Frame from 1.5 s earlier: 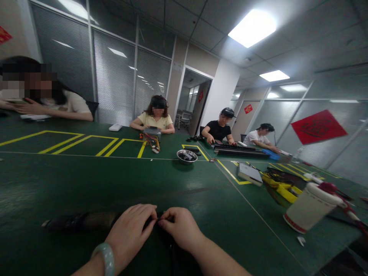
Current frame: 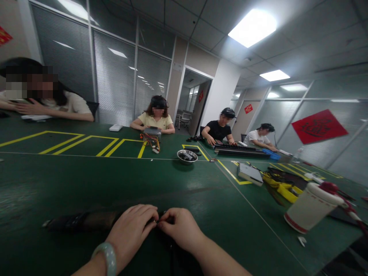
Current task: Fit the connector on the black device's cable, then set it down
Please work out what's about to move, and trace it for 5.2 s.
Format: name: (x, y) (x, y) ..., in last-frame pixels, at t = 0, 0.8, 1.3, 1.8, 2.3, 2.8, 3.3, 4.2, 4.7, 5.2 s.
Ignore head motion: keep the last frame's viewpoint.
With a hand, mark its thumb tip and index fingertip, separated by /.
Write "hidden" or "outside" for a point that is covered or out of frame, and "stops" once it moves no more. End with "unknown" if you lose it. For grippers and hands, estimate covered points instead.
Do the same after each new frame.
left hand: (153, 222)/(157, 222) (149, 222)/(159, 214) (153, 220)/(156, 220) stops

